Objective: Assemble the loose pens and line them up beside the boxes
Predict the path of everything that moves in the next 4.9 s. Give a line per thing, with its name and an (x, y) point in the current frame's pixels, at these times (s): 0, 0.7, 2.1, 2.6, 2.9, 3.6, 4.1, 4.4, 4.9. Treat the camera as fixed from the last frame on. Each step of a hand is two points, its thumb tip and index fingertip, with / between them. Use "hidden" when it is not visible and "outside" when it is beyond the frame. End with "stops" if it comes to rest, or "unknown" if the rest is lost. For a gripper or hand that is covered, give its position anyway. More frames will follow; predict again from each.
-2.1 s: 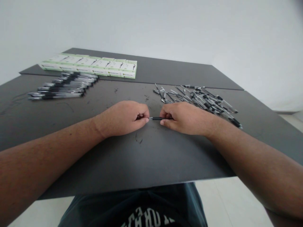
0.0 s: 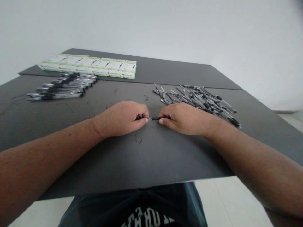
clear pen with black grip: (156, 119) (156, 119) (156, 119) (156, 118) (162, 109) (174, 114) (171, 118) (170, 119) (169, 123)
left hand: (145, 120)/(143, 121) (145, 120)/(143, 121) (145, 120)/(144, 120) (145, 119)/(144, 121) (145, 119)/(150, 105) (144, 118)/(145, 116) stops
right hand: (160, 121)/(160, 123) (161, 120)/(163, 124) (160, 120)/(163, 125) (160, 120)/(158, 121) (167, 114)/(163, 114) (180, 123)/(177, 123) (176, 125)/(175, 125) (175, 123)/(174, 125) (172, 127)/(171, 130)

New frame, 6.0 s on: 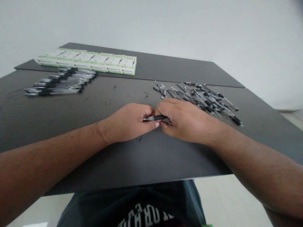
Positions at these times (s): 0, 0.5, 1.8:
clear pen with black grip: (160, 117) (160, 117) (162, 107)
left hand: (157, 122)/(152, 125) (156, 124)/(151, 125) (150, 108)/(151, 108)
right hand: (163, 122)/(163, 122) (159, 123)/(162, 122) (163, 110)/(161, 113)

